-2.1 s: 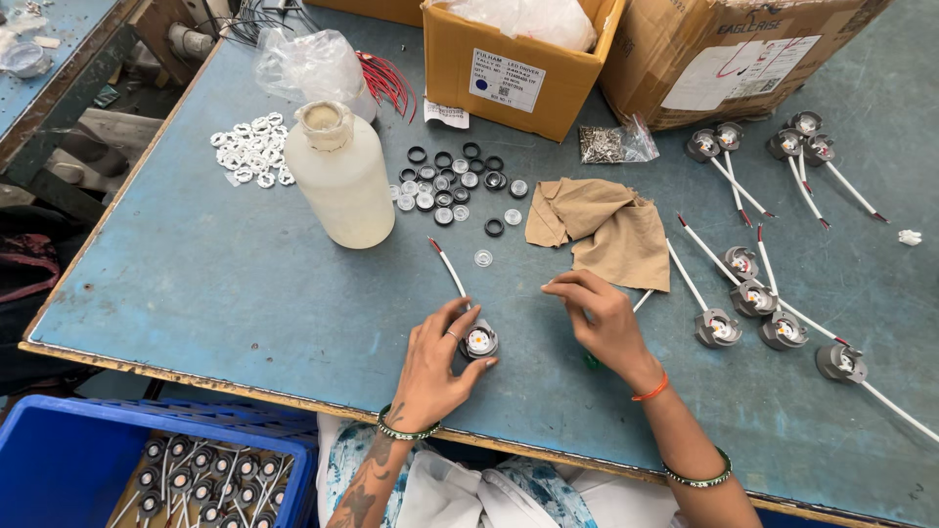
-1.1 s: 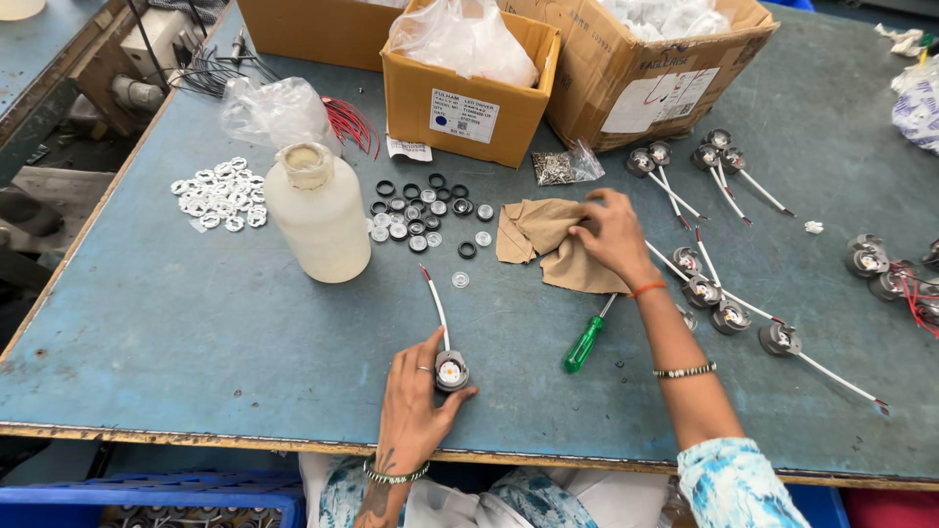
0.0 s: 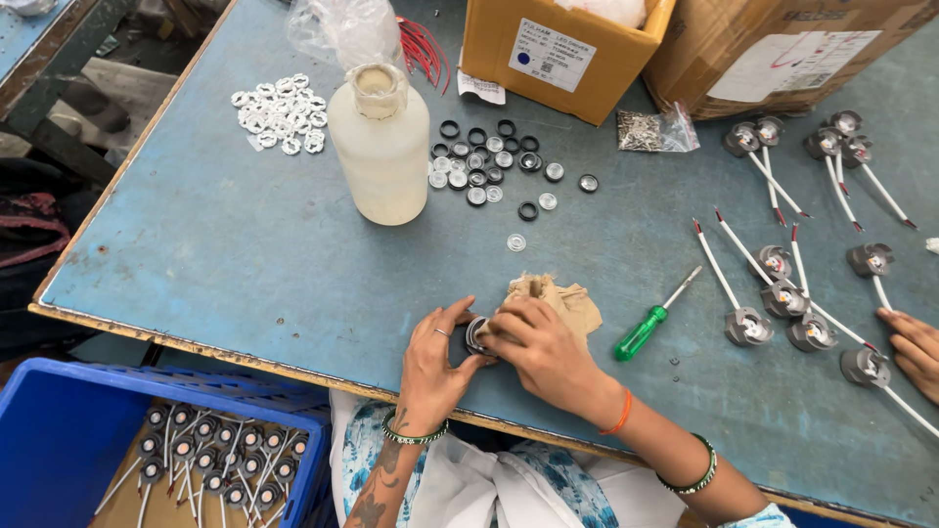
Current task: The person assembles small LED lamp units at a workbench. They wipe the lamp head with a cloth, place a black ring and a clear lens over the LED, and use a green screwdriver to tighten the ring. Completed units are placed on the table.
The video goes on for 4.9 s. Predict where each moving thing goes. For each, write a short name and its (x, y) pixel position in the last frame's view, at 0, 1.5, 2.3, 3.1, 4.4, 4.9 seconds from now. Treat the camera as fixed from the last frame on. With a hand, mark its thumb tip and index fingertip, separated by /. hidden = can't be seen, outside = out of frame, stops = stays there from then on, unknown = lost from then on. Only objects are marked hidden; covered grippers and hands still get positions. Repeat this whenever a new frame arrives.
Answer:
LED lamp unit with white cable: (478, 336) (519, 327) (522, 331) (524, 330) (521, 318) (521, 318)
tan cloth: (560, 305) (585, 292) (592, 301) (595, 301) (620, 272) (620, 272)
left hand: (487, 358)/(471, 297) (535, 354)/(517, 306) (538, 353)/(508, 311) (533, 357)/(504, 316) (421, 246)/(348, 212) (462, 265)/(463, 243)
right hand: (504, 355)/(483, 339) (543, 336)/(534, 326) (561, 324)/(530, 319) (545, 346)/(535, 342) (643, 242)/(646, 229) (520, 422)/(503, 409)

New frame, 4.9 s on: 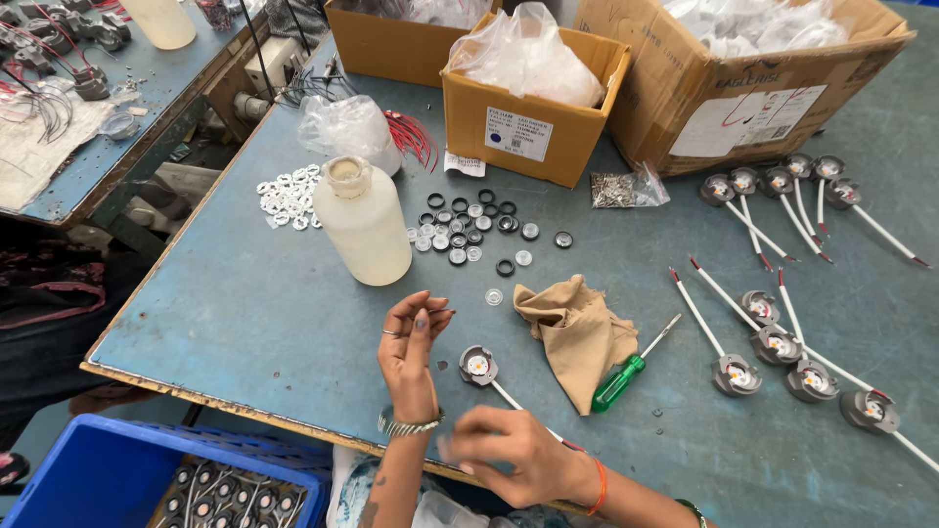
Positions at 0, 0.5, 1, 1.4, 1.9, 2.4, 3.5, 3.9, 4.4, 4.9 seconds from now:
clear round lens: (493, 296) (493, 296) (503, 308) (511, 317) (516, 319) (478, 362) stops
left hand: (420, 315)/(425, 297) (472, 349)/(458, 320) (488, 392)/(474, 336) (477, 391)/(476, 344) (480, 392)/(479, 342) (484, 389)/(477, 338) (484, 387)/(477, 339) (484, 389)/(479, 338) (484, 389)/(479, 338) (456, 347)/(460, 310)
right hand: (473, 466)/(453, 452) (488, 404)/(474, 395) (500, 314)/(476, 285) (512, 322)/(506, 306) (515, 327)/(515, 312) (492, 370)/(481, 359) (495, 371)/(481, 362) (494, 365)/(485, 354) (492, 369)/(484, 359) (518, 337)/(511, 325)

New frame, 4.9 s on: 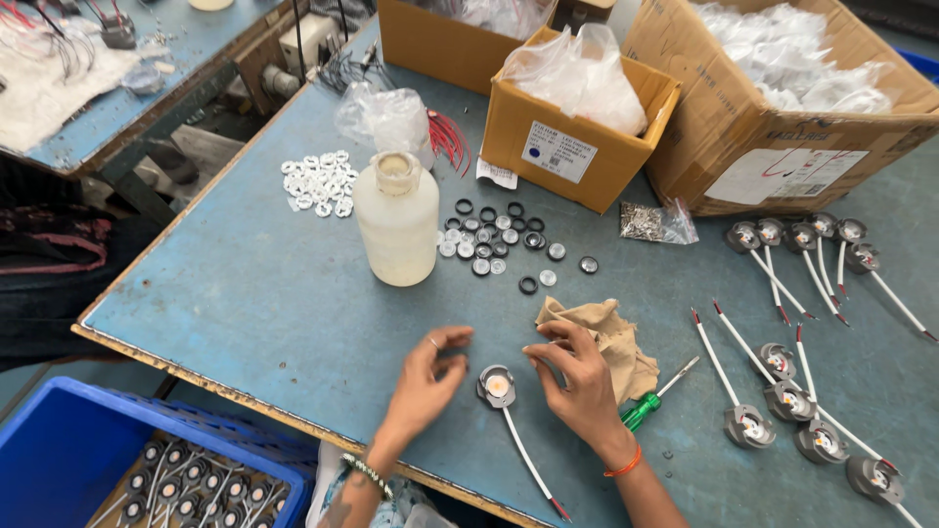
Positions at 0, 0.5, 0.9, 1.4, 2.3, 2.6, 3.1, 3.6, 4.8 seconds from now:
black plastic ring: (527, 285) (522, 285) (518, 339) (500, 366) (378, 365) (389, 347) (403, 365) stops
green-handled screwdriver: (648, 402) (648, 402) (648, 402) (648, 402) (639, 394) (741, 347) (468, 352) (428, 331) (419, 318)
left hand: (469, 366)/(476, 328) (523, 294)/(536, 257) (510, 352)/(511, 304) (498, 380)/(505, 353) (363, 364)/(377, 344) (380, 359)/(378, 350) (394, 373)/(389, 367) (393, 380)/(391, 371) (401, 372)/(392, 368)
right hand: (534, 362)/(528, 349) (543, 352)/(542, 344) (533, 356)/(531, 331) (537, 361)/(528, 353) (660, 399)/(646, 365) (708, 352)/(720, 333) (517, 325)/(474, 346) (468, 304)/(441, 324) (447, 280)/(424, 321)

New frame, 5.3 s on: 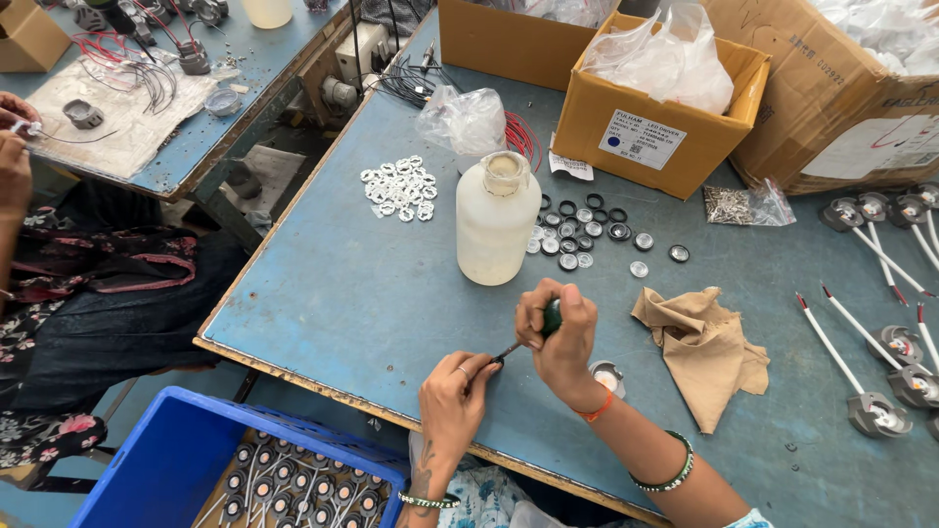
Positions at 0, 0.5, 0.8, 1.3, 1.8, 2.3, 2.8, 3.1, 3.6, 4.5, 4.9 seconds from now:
green-handled screwdriver: (546, 321) (554, 318) (572, 325) (553, 323) (552, 325) (581, 316) (553, 318) (543, 321) (579, 323) (544, 341) (548, 340)
left hand: (495, 363)/(488, 359) (507, 373)/(497, 366) (507, 372)/(497, 364) (508, 373)/(499, 364) (508, 372)/(499, 365) (505, 370)/(498, 364) (478, 364)/(498, 346) (481, 348)/(497, 333) (498, 345)/(501, 338) stops
right hand: (574, 286)/(543, 325) (583, 283)/(551, 321) (607, 297)/(566, 331) (582, 292)/(550, 326) (580, 291)/(551, 325) (616, 282)/(577, 319) (565, 275)/(547, 317) (546, 276)/(536, 313) (602, 281)/(583, 332) (549, 310)/(558, 353) (552, 311)/(563, 353)

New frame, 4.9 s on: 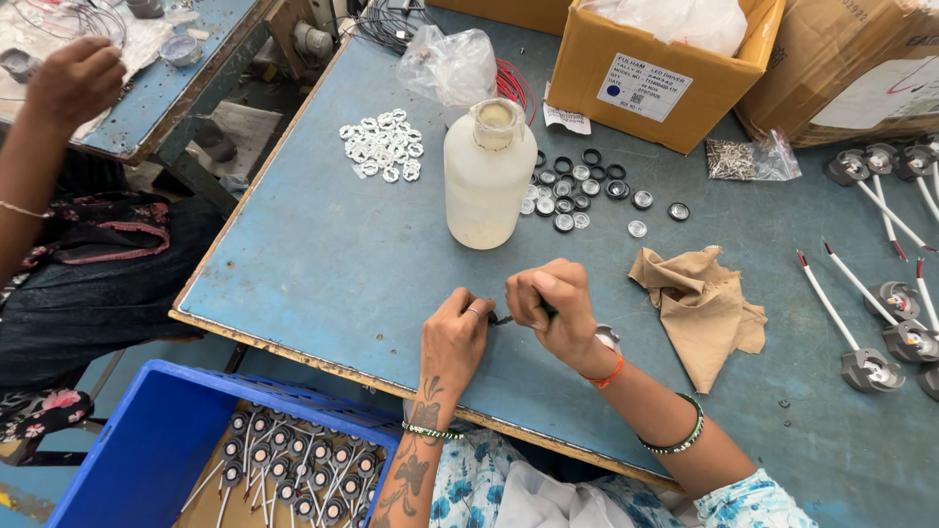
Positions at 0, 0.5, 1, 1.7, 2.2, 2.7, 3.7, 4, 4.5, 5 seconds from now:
black plastic ring: (491, 317) (490, 317) (490, 318) (501, 317) (511, 316) (511, 327) (511, 348) (517, 349) (512, 334) (511, 329)
green-handled screwdriver: (540, 307) (560, 316) (550, 318) (565, 319) (583, 315) (625, 300) (620, 297) (592, 303) (568, 306) (565, 309)
left hand: (482, 311)/(490, 303) (484, 310)/(489, 302) (483, 310)/(489, 304) (493, 310)/(500, 305) (490, 330)/(507, 306) (487, 329)/(504, 304) (516, 360)/(502, 354) (523, 361)/(512, 357) (509, 341)/(507, 330) (517, 330)/(526, 320)
right hand: (544, 276)/(556, 320) (563, 292)/(571, 329) (552, 291)/(564, 328) (575, 295)/(578, 332) (591, 290)/(593, 327) (644, 275)/(633, 315) (639, 257)/(619, 309) (606, 267)/(586, 311) (580, 269)/(558, 308) (572, 275)/(558, 315)

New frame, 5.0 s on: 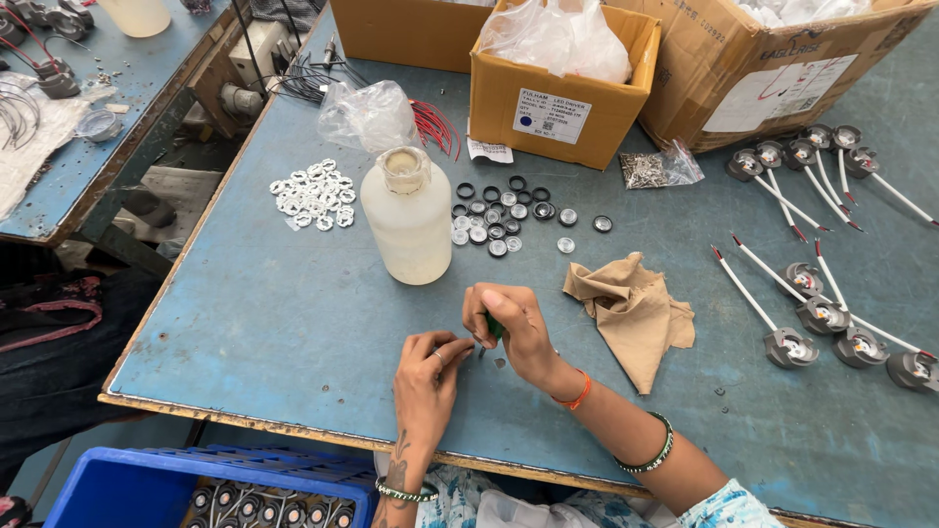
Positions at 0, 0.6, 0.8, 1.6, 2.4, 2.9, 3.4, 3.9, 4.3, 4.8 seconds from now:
green-handled screwdriver: (493, 327) (499, 324) (505, 329) (538, 327) (519, 324) (502, 329) (508, 317) stops
left hand: (462, 354)/(468, 342) (460, 357)/(459, 350) (463, 359)/(463, 350) (473, 366)/(461, 343) (474, 367)/(460, 346) (471, 366)/(453, 349) (460, 351)/(453, 344) (460, 353)/(460, 344) (460, 352)/(456, 350) (458, 354)/(453, 354)
right hand: (493, 295)/(489, 334) (503, 302)/(482, 307) (507, 300)/(500, 325) (550, 298)/(542, 332) (534, 287)/(525, 324) (535, 278)/(524, 316) (536, 269)/(527, 307) (533, 281)/(526, 316) stops

